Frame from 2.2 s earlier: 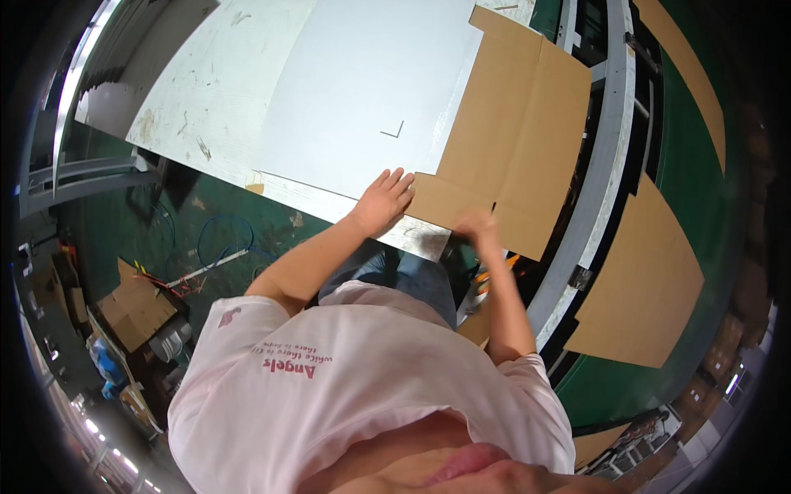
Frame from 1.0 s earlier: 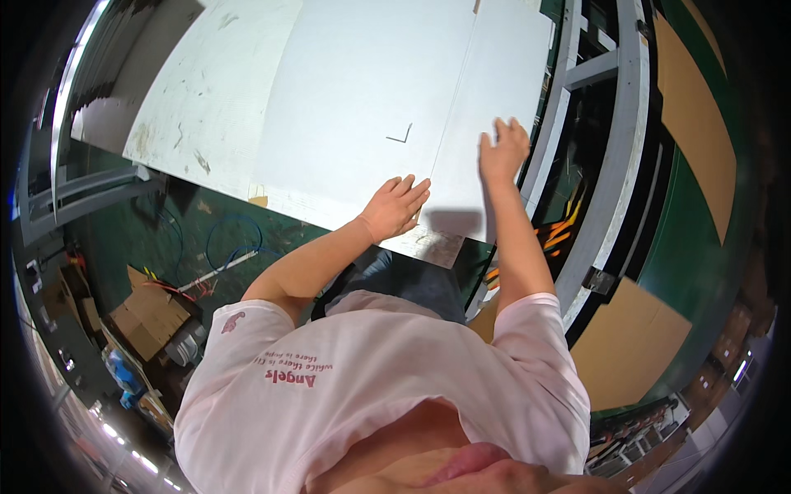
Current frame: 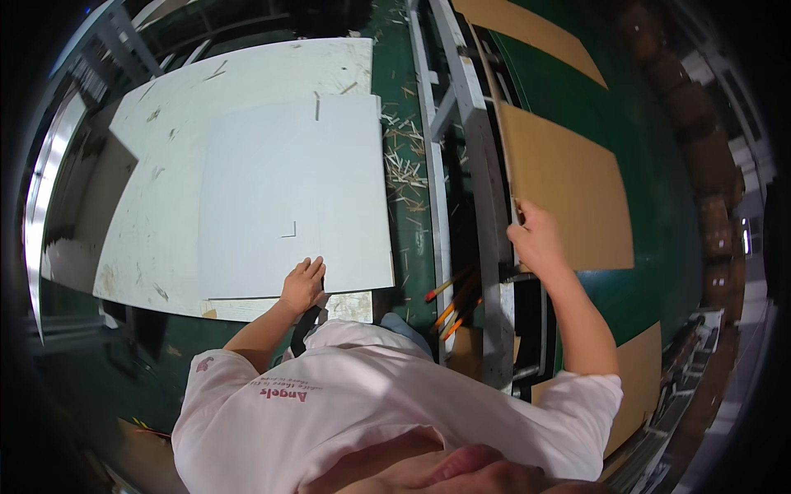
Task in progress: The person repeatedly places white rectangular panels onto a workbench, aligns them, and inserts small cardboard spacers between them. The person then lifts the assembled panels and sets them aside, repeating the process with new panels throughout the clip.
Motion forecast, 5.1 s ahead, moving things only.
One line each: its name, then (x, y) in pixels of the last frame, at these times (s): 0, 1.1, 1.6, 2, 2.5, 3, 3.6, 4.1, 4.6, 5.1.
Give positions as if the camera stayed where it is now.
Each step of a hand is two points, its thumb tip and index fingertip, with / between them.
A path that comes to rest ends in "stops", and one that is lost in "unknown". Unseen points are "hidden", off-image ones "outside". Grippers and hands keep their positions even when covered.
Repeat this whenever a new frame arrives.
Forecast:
white and brown cardboard box blank: (544, 179) (305, 209) (300, 213) (290, 216) (300, 225) (298, 221) (274, 209) (274, 209) hidden hidden
white and brown cardboard box blank: hidden hidden (605, 345) (605, 345) (605, 345) (605, 345) (554, 138) (381, 124) (209, 240) (270, 217)
left hand: (320, 293)/(323, 267) (318, 301)/(318, 272) (319, 302)/(315, 270) (318, 299)/(315, 270) (320, 303)/(321, 275) (320, 303)/(322, 274) (310, 308)/(312, 278) (319, 298)/(318, 268) (303, 321)/(306, 310) (315, 297)/(314, 268)
right hand: (516, 225)/(515, 206) (323, 286)/(325, 288) (424, 192)/(425, 192) (326, 238)/(327, 224) (384, 166)/(378, 176) (374, 184)/(388, 184) (525, 190)/(528, 187) (502, 186)/(487, 155) (295, 271)/(293, 255) (384, 247)/(388, 242)

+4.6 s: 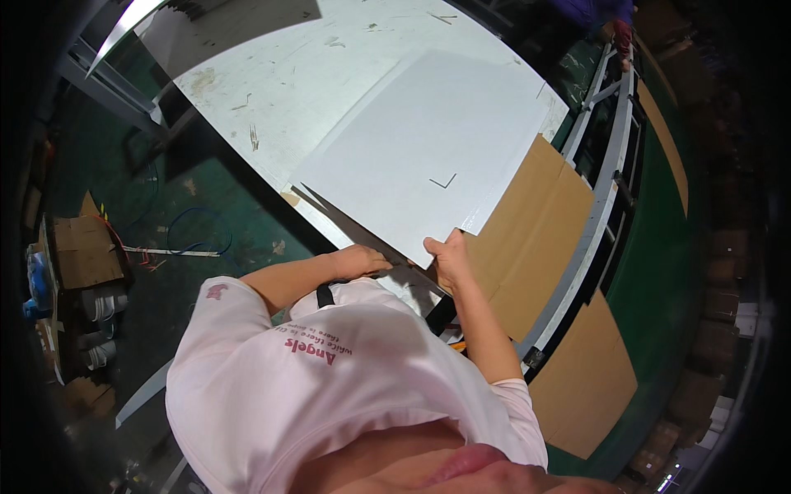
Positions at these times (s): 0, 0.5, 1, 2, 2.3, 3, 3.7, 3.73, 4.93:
white and brown cardboard box blank: (451, 173) (474, 193) (490, 191) (502, 148) (491, 162) (499, 164) (525, 235) (524, 232) (437, 165)
white and brown cardboard box blank: hidden (563, 438) (563, 438) (563, 438) (563, 438) (563, 438) (563, 438) (563, 438) (559, 250)
left hand: (375, 273)/(384, 266) (399, 263)/(422, 242) (403, 263)/(411, 257) (385, 71)/(366, 83) (375, 71)/(353, 86) (388, 87)/(372, 85) (404, 270)/(431, 255) (402, 268)/(428, 253) (401, 265)/(421, 251)
right hand: (425, 238)/(430, 223) (476, 270)/(480, 269) (498, 232)/(493, 233) (509, 216)/(513, 216) (503, 218)/(517, 224) (507, 210)/(520, 209) (482, 295)/(503, 297) (488, 314)/(508, 316) (587, 345)/(595, 321)

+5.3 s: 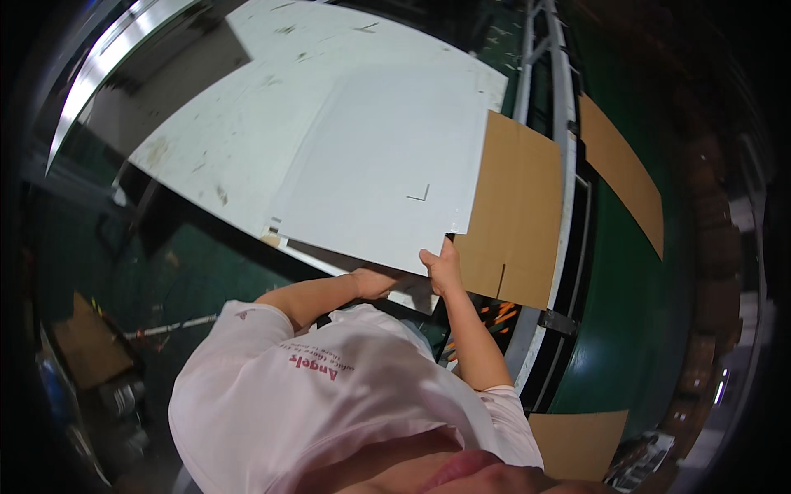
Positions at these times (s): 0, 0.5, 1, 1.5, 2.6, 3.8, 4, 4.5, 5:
white and brown cardboard box blank: (420, 179) (415, 186) (411, 186) (397, 184) (418, 183) (405, 182) (402, 182) (396, 201) (410, 175)
left hand: (383, 294)/(402, 275) (400, 277)/(418, 258) (399, 272)/(413, 259) (365, 193)/(359, 171) (306, 99)/(287, 120) (435, 217)/(447, 201) (435, 220)/(444, 206) (438, 203)/(448, 190) (400, 279)/(417, 256)
right hand: (417, 252)/(424, 232) (427, 258)/(430, 253) (521, 230)/(512, 227) (458, 222)/(480, 206) (474, 203)/(493, 200) (503, 178)/(498, 187) (500, 179)/(499, 194) (468, 233)/(479, 236) (475, 236)/(495, 229)

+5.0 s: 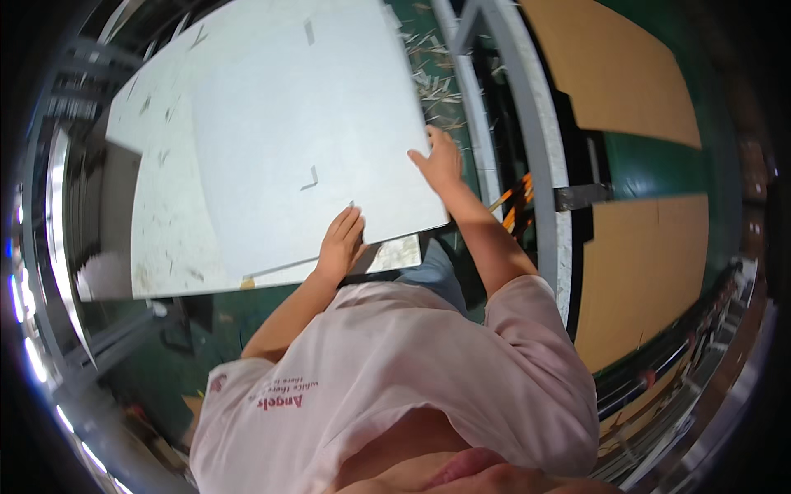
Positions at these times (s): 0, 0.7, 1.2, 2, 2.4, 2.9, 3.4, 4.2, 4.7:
white and brown cardboard box blank: (643, 278) (664, 175) (573, 144) (310, 164) (294, 168) (315, 155) (282, 167) (336, 152) (350, 165)
left hand: (364, 249)/(362, 220) (343, 242)/(347, 216) (352, 243)/(356, 218) (353, 274)/(353, 252) (336, 264)/(336, 247) (359, 250)/(358, 226) (361, 252)/(352, 230) (201, 155)/(209, 175) (193, 158)/(201, 182)
right hand: (415, 153)/(435, 129) (602, 241)/(616, 226) (588, 218)/(582, 217) (321, 242)/(320, 243) (319, 272)/(327, 282) (490, 120)/(502, 110) (353, 182)/(356, 171) (403, 105)/(414, 95) (399, 111)/(417, 97)

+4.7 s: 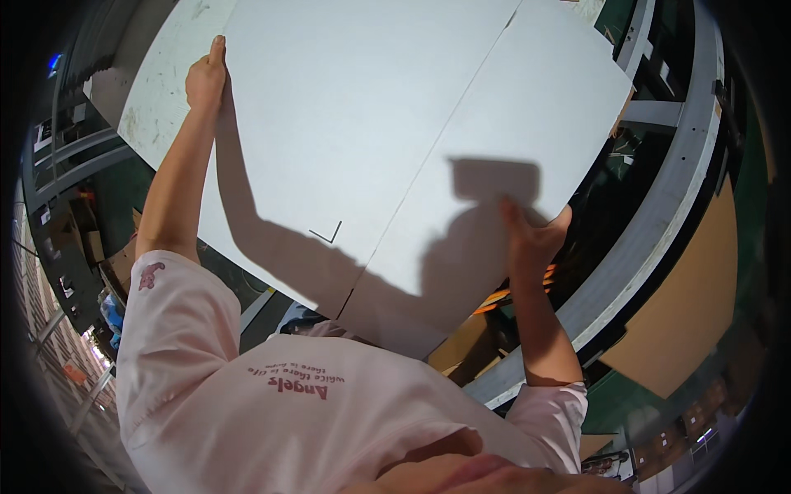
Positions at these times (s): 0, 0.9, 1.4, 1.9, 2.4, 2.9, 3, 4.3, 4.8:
white and brown cardboard box blank: (408, 161) (385, 142) (388, 121) (365, 96) (365, 96) (365, 96) (365, 96) hidden hidden
white and brown cardboard box blank: (596, 447) (596, 447) (596, 447) (725, 328) hidden hidden outside (242, 445) (216, 359)
left hand: (223, 38)/(223, 67) (353, 310)/(367, 292) (348, 304)/(361, 283) (326, 290)/(342, 279) (339, 292)/(354, 274) (360, 284)/(372, 270) (364, 286)/(376, 266) (354, 297)/(366, 285) (356, 305)/(365, 287)
right hand: (508, 199)/(541, 193) (506, 194)/(556, 201) (443, 263)/(484, 265) (656, 281)/(675, 275) (695, 391)/(709, 382) unknown

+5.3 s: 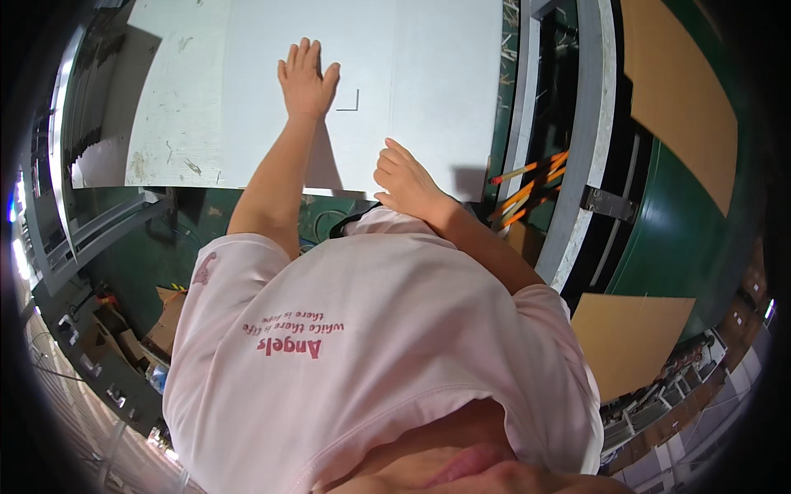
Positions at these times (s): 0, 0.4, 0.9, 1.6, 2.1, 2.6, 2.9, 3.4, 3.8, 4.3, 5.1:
white and brown cardboard box blank: (365, 86) (361, 77) (367, 66) (402, 87) (408, 96) (387, 96) (382, 82) (370, 62) (338, 49) stops
white and brown cardboard box blank: hidden hidden hidden hidden hidden (652, 235) (652, 235) (652, 235) (652, 235) (723, 123) (550, 20)
left hand: (335, 65)/(315, 43) (331, 71)/(311, 46) (331, 80)/(312, 53) (335, 67)/(311, 43) (336, 68)/(312, 43) (339, 73)/(319, 48) (344, 72)/(325, 47) (392, 197)/(398, 157) (376, 189)/(383, 153) (361, 197)/(369, 160) (399, 187)/(404, 155)
right hand: (378, 194)/(378, 182) (384, 190)/(389, 184) (402, 20)/(417, 16) (385, 135)/(392, 128) (394, 100)/(398, 95) (398, 59)/(400, 40) (425, 89)/(462, 56) (435, 104)/(480, 82) (574, 165)/(608, 164) (670, 95)/(668, 95) unknown

